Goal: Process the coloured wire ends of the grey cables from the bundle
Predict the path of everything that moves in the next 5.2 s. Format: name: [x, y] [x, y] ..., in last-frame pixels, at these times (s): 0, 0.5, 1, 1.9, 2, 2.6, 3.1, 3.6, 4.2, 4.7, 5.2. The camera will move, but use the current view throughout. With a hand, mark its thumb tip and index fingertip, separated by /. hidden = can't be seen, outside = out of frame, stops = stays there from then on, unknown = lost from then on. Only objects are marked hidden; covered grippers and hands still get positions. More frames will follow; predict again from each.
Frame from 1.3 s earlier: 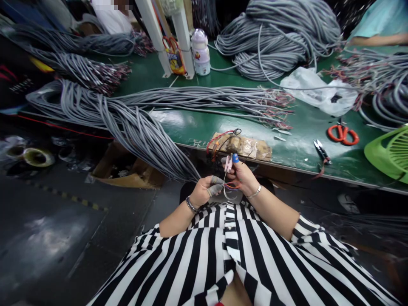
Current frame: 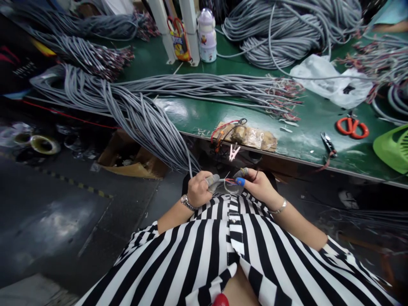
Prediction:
grey cable with coloured wire ends: [191, 171] [196, 160] [198, 153] [200, 154] [200, 154] [197, 167] [197, 164] [198, 150] [201, 152] [198, 165] [194, 170]
left hand: [215, 183]/[216, 178] [221, 172]/[220, 173] [227, 163]/[224, 165] [228, 167]/[223, 170] [227, 170]/[223, 174] [221, 188]/[218, 189] [219, 187]/[217, 188] [223, 165]/[220, 166] [230, 165]/[224, 167] [218, 186]/[217, 186] [217, 187]/[215, 186]
right hand: [236, 180]/[236, 179] [249, 167]/[243, 173] [237, 144]/[233, 157] [240, 140]/[231, 151] [243, 141]/[233, 152] [237, 176]/[235, 185] [242, 156]/[246, 164] [237, 147]/[235, 156] [239, 141]/[235, 155] [245, 148]/[234, 158] [243, 164]/[240, 169]

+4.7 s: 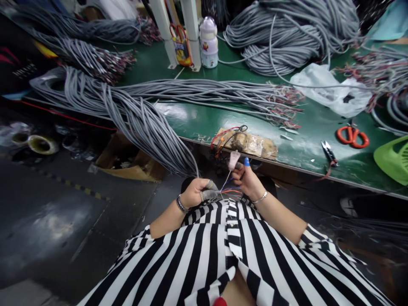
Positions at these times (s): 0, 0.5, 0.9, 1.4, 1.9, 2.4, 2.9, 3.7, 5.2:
left hand: [218, 194]/[216, 195] [216, 195]/[214, 194] [209, 188]/[214, 179] [204, 190]/[212, 186] [206, 189]/[208, 188] [221, 191]/[216, 194] [224, 199]/[223, 197] [228, 188]/[223, 192] [200, 103]/[200, 95]
right hand: [245, 156]/[234, 166] [243, 172]/[240, 177] [250, 177]/[248, 176] [253, 178]/[253, 180] [256, 182]/[256, 184] [236, 199]/[230, 182] [233, 185]/[235, 186] [239, 152]/[231, 160] [285, 135]/[277, 143]

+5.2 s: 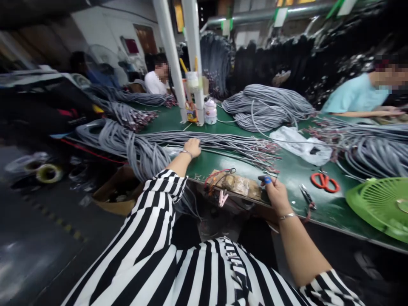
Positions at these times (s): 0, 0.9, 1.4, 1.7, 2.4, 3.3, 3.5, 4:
grey cable with coloured wire ends: [193, 142] [197, 208] [179, 213] [184, 213] [182, 210] [188, 205] [189, 209] [182, 206]
left hand: [201, 149]/[201, 144] [237, 251]/[236, 247] [203, 222]/[204, 226] [216, 224]/[213, 228] [211, 221]/[208, 228] [198, 220]/[199, 225] [201, 227]/[202, 232] [210, 237]/[210, 236]

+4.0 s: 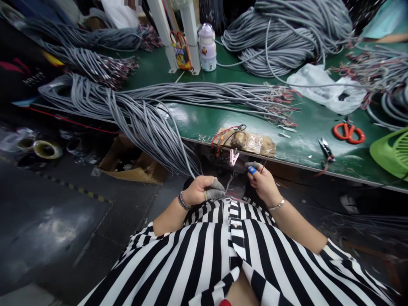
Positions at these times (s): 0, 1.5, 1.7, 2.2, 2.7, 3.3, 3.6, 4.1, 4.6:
grey cable with coloured wire ends: [189, 168] [190, 159] [190, 164] [184, 166] [188, 160] [190, 160] [190, 165] [187, 171] [186, 162]
left hand: [222, 195]/[223, 194] [228, 175]/[225, 175] [224, 188]/[223, 188] [222, 179]/[222, 177] [228, 169]/[225, 168] [230, 170]/[227, 170] [225, 183]/[223, 183] [222, 188]/[222, 187] [222, 187]/[222, 188]
right hand: [247, 166]/[247, 168] [243, 145]/[233, 158] [246, 148]/[238, 162] [237, 152]/[232, 163] [238, 150]/[232, 161] [240, 148]/[232, 160] [249, 152]/[239, 164] [235, 185]/[233, 180] [257, 183]/[246, 180]

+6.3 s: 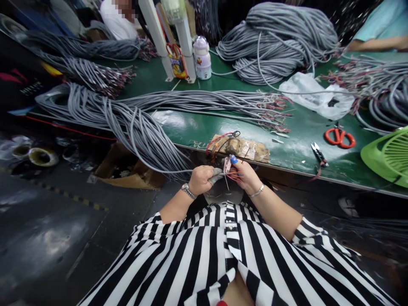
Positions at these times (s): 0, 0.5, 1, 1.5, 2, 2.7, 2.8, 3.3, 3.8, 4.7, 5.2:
grey cable with coloured wire ends: [178, 172] [178, 173] [176, 174] [167, 181] [174, 178] [171, 181] [170, 182] [170, 184] [187, 175] hidden hidden
grey cable with coloured wire ends: hidden hidden hidden hidden hidden hidden hidden hidden hidden [229, 108] [194, 176]
left hand: [221, 176]/[222, 172] [223, 178]/[222, 176] [220, 183]/[220, 180] [213, 195]/[214, 190] [221, 184]/[221, 180] [218, 192]/[218, 189] [216, 196]/[217, 192] [216, 199]/[217, 195] [209, 183]/[212, 177] [237, 115]/[232, 120] [235, 196]/[235, 200]

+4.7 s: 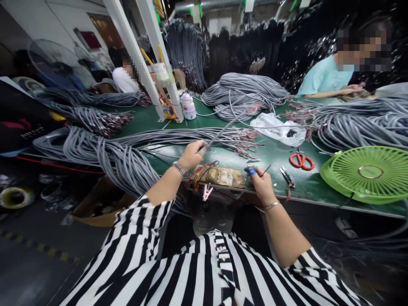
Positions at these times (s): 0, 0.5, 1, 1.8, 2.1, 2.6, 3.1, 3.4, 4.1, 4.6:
grey cable with coloured wire ends: [205, 145] [171, 208] [160, 209] [162, 219] [160, 218] [154, 221] [162, 216] [161, 216] [164, 218] [162, 212]
left hand: [211, 150]/[210, 154] [208, 225]/[211, 230] [177, 216]/[185, 222] [190, 244]/[196, 243] [193, 228]/[196, 227] [194, 225]/[195, 220] [190, 216]/[190, 218] [188, 217]/[188, 217] [191, 218]/[192, 223] [180, 215]/[183, 219]
right hand: [250, 170]/[247, 173] [249, 170]/[248, 174] [216, 205]/[216, 197] [193, 213]/[202, 219] [202, 208]/[206, 215] [196, 216]/[201, 217] [199, 232]/[193, 232] [200, 227]/[202, 231] [195, 227]/[199, 229] [196, 237]/[202, 242]

